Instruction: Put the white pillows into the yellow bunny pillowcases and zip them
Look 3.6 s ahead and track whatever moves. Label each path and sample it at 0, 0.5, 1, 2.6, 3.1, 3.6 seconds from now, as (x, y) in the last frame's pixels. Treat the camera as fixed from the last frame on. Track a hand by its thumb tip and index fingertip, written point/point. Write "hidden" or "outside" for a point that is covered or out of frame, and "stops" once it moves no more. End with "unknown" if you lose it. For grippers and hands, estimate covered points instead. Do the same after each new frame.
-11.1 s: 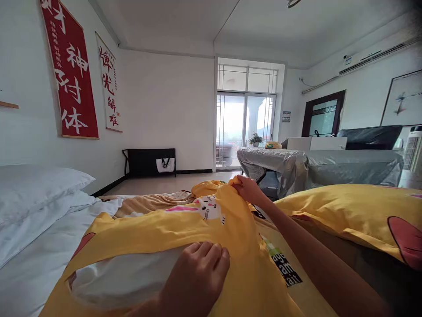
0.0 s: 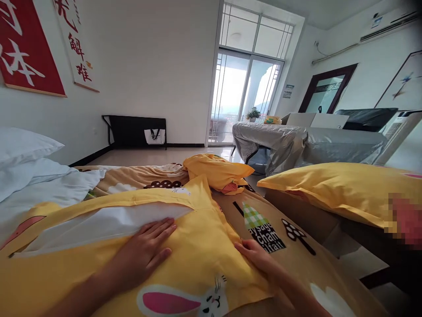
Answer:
yellow bunny pillowcase with white pillow inside: (122, 251) (122, 255) (118, 262) (100, 198) (58, 252) (54, 260)
right hand: (233, 247)/(233, 252) (251, 270)/(255, 271) (246, 226)/(244, 207) (187, 153)/(182, 159) (176, 283)/(168, 260) (192, 278)/(191, 263)

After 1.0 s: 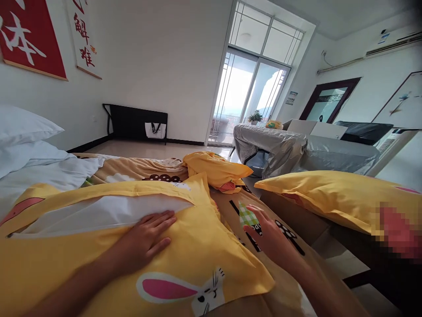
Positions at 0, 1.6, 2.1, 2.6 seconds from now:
yellow bunny pillowcase with white pillow inside: (119, 247) (104, 184) (66, 229) (59, 238)
right hand: (244, 222)/(243, 204) (192, 148)/(186, 153) (178, 268)/(171, 247) (191, 266)/(189, 253)

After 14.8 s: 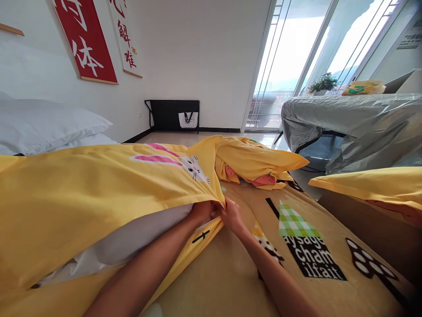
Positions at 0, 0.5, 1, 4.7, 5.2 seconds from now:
yellow bunny pillowcase with white pillow inside: (109, 210) (107, 212) (108, 212) (127, 231) hidden
left hand: (217, 202)/(220, 203) (216, 202)/(218, 201) (217, 202)/(218, 204) (143, 275)/(150, 265) unknown

